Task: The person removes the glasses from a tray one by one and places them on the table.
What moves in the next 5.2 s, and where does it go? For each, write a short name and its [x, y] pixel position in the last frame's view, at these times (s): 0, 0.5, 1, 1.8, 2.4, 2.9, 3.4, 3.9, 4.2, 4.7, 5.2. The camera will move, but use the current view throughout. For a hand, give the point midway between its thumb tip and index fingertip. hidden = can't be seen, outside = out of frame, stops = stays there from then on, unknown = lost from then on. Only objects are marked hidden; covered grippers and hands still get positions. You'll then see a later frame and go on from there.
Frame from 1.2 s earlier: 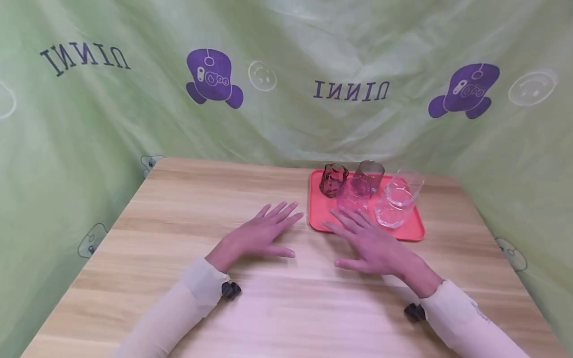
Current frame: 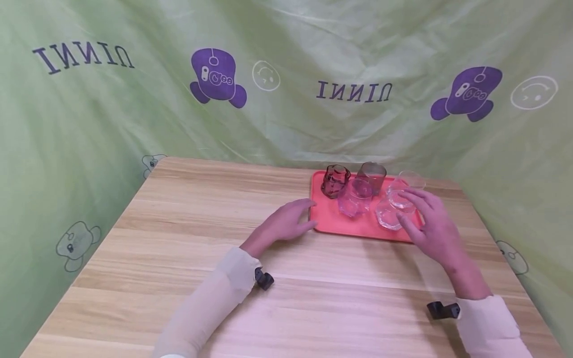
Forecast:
red plastic tray: [367, 206] [367, 206] [367, 206] [367, 206] [368, 206] [365, 206] [358, 206] [346, 206] [337, 205] [333, 204] [332, 204]
pale pink glass: [355, 198] [355, 198] [355, 198] [355, 198] [355, 196] [354, 197] [347, 198] [334, 197] [325, 196] [320, 196] [320, 195]
dark crinkled glass: [336, 181] [336, 181] [336, 181] [336, 181] [335, 181] [333, 181] [326, 181] [315, 181] [307, 180] [302, 179] [302, 177]
smoky grey faceted glass: [371, 180] [371, 180] [371, 180] [371, 180] [370, 178] [369, 179] [361, 179] [349, 178] [340, 177] stops
left hand: [317, 213] [318, 211] [318, 211] [317, 212] [317, 215] [315, 216] [308, 217] [296, 217] [288, 215] [283, 214] [282, 212]
right hand: [401, 205] [434, 199] [433, 205] [421, 212] [422, 214] [422, 214] [413, 213] [401, 213] [392, 211] stops

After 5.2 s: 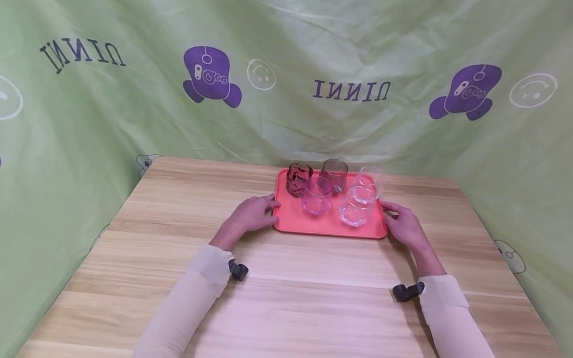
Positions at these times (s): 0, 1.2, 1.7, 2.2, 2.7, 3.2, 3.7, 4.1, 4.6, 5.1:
pale pink glass: [317, 196] [317, 196] [317, 196] [317, 196] [318, 195] [318, 194] [318, 194] [317, 194] [312, 190] [291, 182]
left hand: [279, 212] [288, 200] [304, 200] [314, 195] [317, 193] [317, 193] [317, 193] [317, 194] [312, 191] [291, 184]
right hand: [385, 210] [376, 217] stops

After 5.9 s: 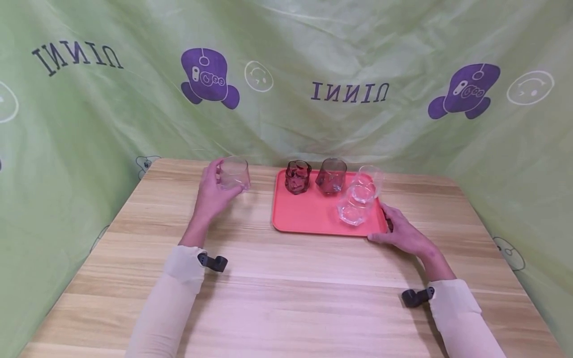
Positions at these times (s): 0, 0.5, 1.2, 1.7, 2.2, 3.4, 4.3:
pale pink glass: [235, 174] [213, 178] [193, 175] stops
left hand: [233, 173] [209, 176] [188, 171] [185, 172] [183, 170] [194, 156] [266, 171]

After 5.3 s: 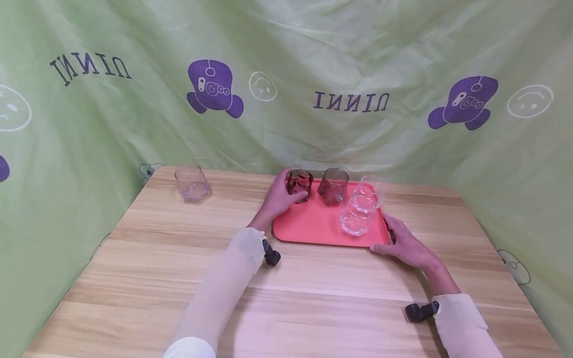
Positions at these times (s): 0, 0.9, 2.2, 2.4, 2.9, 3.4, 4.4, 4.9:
dark crinkled glass: [299, 186] [301, 185] [299, 185] [296, 184] [276, 181] [256, 180] [229, 184] [228, 186]
left hand: [299, 180] [303, 180] [302, 180] [299, 179] [278, 177] [256, 176] [228, 179] [227, 180]

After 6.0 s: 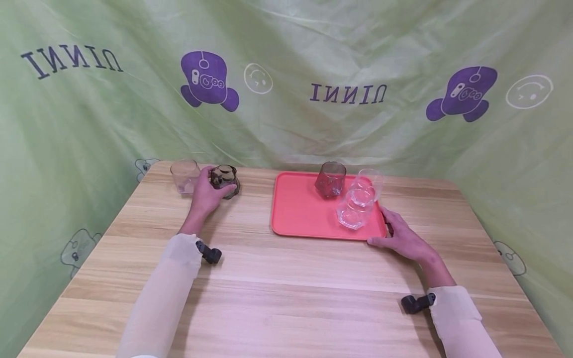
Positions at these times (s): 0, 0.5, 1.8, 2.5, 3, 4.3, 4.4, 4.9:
left hand: [223, 176] [225, 170] [293, 179] [320, 177] [329, 176] [335, 175] [336, 175] [333, 171]

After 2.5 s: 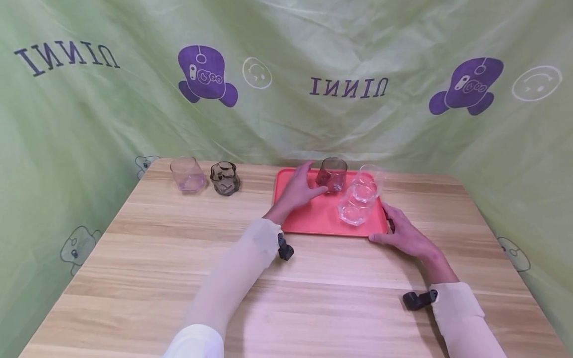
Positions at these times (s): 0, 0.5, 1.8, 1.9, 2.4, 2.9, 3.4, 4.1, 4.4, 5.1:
smoky grey faceted glass: [332, 175] [332, 175] [333, 173] [333, 174] [331, 172] [311, 167] [290, 167] [270, 170] [265, 170] [261, 175]
left hand: [321, 174] [330, 172] [336, 171] [337, 171] [334, 168] [315, 164] [293, 165] [272, 165] [267, 165] [262, 170]

